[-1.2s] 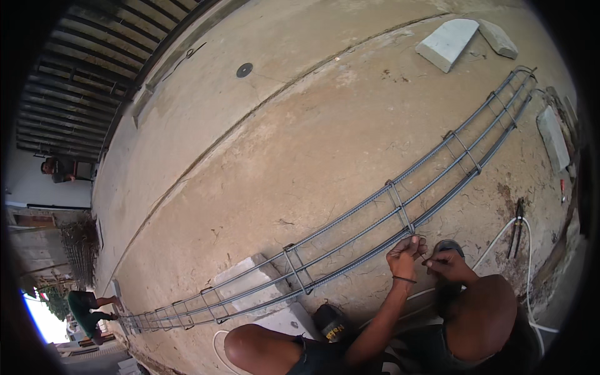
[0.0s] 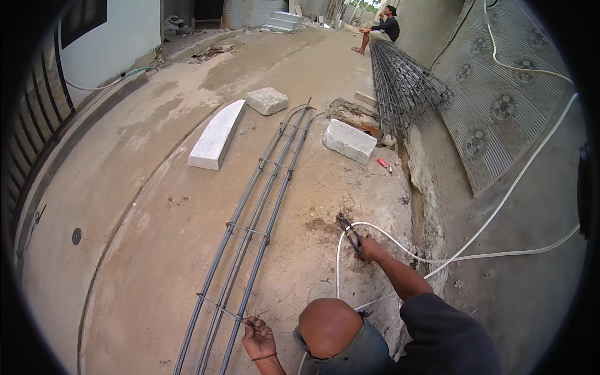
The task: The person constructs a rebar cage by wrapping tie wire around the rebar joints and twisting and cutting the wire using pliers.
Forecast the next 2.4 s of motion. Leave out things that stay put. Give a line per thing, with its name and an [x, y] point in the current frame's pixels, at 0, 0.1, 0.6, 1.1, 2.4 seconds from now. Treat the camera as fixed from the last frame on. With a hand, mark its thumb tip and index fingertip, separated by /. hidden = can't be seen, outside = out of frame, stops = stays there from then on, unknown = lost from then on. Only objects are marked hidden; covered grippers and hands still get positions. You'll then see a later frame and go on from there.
dark-handled pliers: [351, 234] [351, 228] [278, 324] [273, 336] [271, 333]
left hand: [244, 321]/[245, 318] [247, 321]/[244, 319] [249, 318]/[252, 314] [255, 313]/[261, 310] [268, 300]/[278, 297]
right hand: [355, 257]/[359, 243] [359, 249]/[363, 242] [320, 319]/[306, 317] [326, 339]/[305, 327] [318, 360]/[301, 343]

